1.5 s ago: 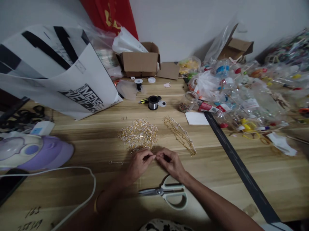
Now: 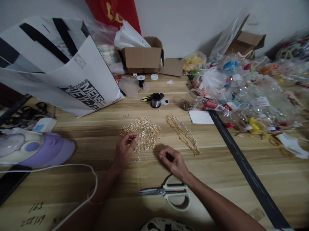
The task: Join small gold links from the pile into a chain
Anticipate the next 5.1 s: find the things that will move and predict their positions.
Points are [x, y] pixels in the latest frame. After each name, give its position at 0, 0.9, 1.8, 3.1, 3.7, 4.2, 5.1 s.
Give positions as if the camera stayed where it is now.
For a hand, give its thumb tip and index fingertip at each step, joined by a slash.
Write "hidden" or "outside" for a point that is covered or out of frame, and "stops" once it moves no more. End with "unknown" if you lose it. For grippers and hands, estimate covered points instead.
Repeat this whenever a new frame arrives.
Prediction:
left hand: [138, 138]/[138, 136] [141, 150]/[140, 153] [140, 148]/[139, 152] [145, 148]/[145, 151] [147, 148]/[147, 151] stops

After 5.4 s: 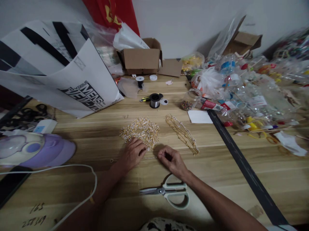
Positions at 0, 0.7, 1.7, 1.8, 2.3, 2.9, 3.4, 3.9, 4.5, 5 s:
small gold link: [146, 149] [153, 153] [156, 156] stops
left hand: [146, 149]/[147, 151] [154, 154]/[152, 154] [156, 155]/[155, 154] stops

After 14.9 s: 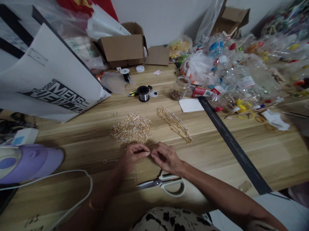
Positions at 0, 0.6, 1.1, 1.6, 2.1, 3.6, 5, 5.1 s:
left hand: [149, 154]/[148, 153] [150, 154]/[149, 153] [148, 151]/[148, 153] [149, 150]/[148, 153] [148, 149]/[147, 152] [148, 151]/[148, 154] [146, 148]/[145, 151] [145, 148]/[145, 151]
right hand: [153, 155]/[153, 157] [153, 155]/[153, 157] [153, 155]/[152, 157] [152, 155]/[152, 156] [152, 156]/[151, 155] [153, 153]/[151, 154] [148, 147]/[149, 150] [148, 147]/[148, 150]

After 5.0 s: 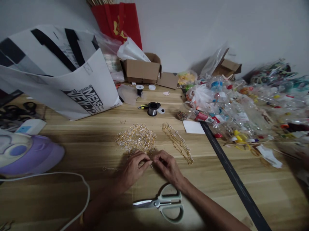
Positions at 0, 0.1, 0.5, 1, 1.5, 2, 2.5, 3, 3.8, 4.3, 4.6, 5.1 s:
left hand: [151, 161]/[150, 163] [150, 160]/[150, 163] [150, 158]/[148, 162] [149, 158]/[149, 164] [149, 158]/[149, 164] [148, 158]/[149, 163] [144, 153]/[144, 156] [151, 166]/[152, 167] stops
right hand: [154, 159]/[154, 163] [154, 159]/[153, 163] [151, 159]/[151, 161] [153, 160]/[150, 161] [152, 161]/[150, 162] [154, 161]/[150, 161] [156, 154]/[156, 156] [156, 153]/[156, 156] stops

